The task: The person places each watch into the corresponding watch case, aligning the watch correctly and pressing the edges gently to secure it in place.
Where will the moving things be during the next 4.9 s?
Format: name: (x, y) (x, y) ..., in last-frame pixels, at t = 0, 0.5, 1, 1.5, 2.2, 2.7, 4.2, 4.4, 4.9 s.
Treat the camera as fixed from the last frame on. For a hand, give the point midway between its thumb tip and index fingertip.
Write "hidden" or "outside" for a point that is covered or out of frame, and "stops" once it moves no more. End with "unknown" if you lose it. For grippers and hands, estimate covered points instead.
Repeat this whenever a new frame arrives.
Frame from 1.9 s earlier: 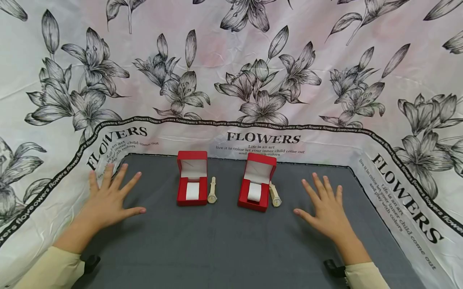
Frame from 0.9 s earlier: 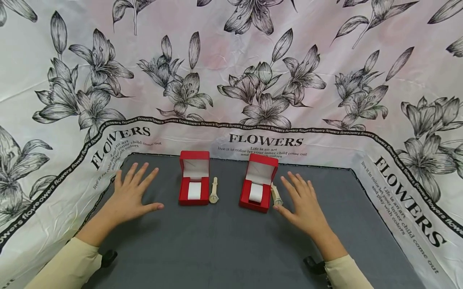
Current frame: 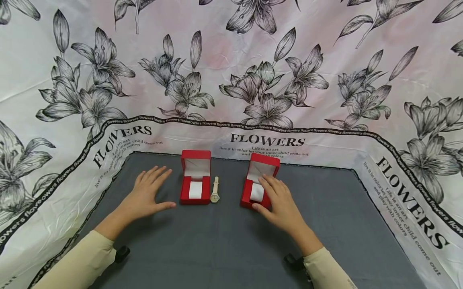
left hand: (178, 187) (183, 189) (184, 190) (187, 188) (191, 185) (196, 186) stops
right hand: (259, 192) (250, 192) (241, 196) (233, 197) (225, 194) unknown

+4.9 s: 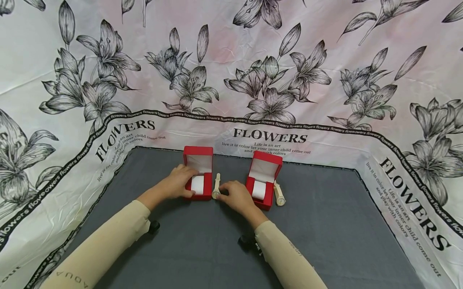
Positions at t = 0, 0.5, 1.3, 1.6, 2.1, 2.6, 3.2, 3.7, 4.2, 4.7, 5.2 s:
cream wristwatch: (216, 192) (215, 189) (217, 186) (220, 185) (220, 183) (218, 182) (217, 181) (217, 178) (216, 174) stops
white watch cushion: (198, 185) (197, 183) (197, 178) (198, 181) (201, 182) (207, 186) (210, 186) (211, 183) (209, 180) (211, 177) (210, 176)
left hand: (201, 183) (201, 182) (200, 177) (201, 179) (205, 182) (210, 184) (212, 184) (213, 182) (212, 179) stops
right hand: (221, 192) (220, 189) (222, 185) (225, 183) (226, 182) (223, 181) (222, 180) (225, 178) (222, 183) stops

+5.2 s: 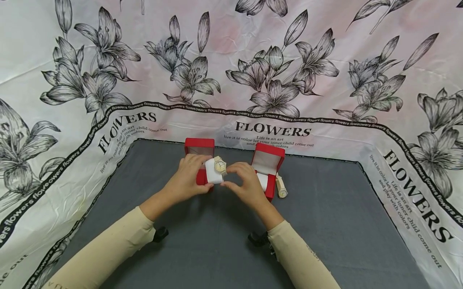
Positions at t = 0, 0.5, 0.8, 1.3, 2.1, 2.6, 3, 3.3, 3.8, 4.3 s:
right hand: (227, 178) (226, 181) (225, 181) (224, 182) (223, 178) (226, 169) (227, 169) (227, 169) (227, 171) (227, 173)

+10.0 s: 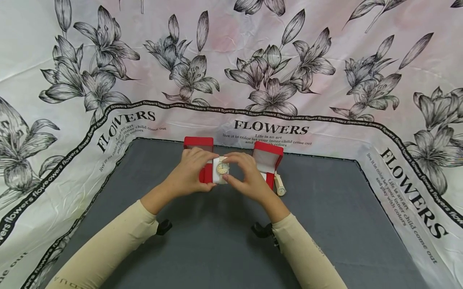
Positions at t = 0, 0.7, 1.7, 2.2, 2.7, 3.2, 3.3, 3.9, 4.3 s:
cream wristwatch: (222, 169) (223, 171) (220, 171) (215, 169) (206, 166) (201, 166) (201, 166) (200, 169) (200, 170)
white watch cushion: (220, 171) (221, 172) (219, 171) (214, 169) (205, 166) (200, 166) (200, 167) (199, 171) (199, 172)
left hand: (221, 171) (221, 171) (219, 171) (214, 168) (205, 165) (201, 165) (201, 165) (200, 169) (200, 171)
right hand: (228, 169) (228, 171) (228, 171) (222, 168) (214, 165) (209, 164) (209, 165) (208, 169) (207, 171)

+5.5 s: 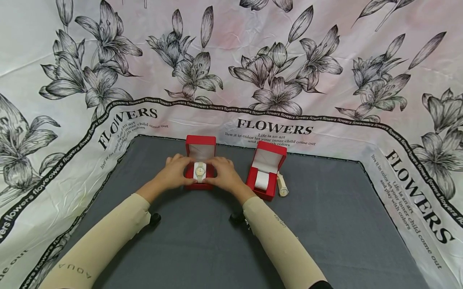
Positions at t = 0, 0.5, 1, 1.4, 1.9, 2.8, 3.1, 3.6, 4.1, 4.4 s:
left hand: (201, 171) (201, 171) (200, 171) (200, 171) (195, 167) (186, 147) (187, 142) (191, 140) stops
right hand: (208, 171) (208, 171) (208, 171) (209, 170) (218, 163) (224, 147) (222, 143) (219, 140) stops

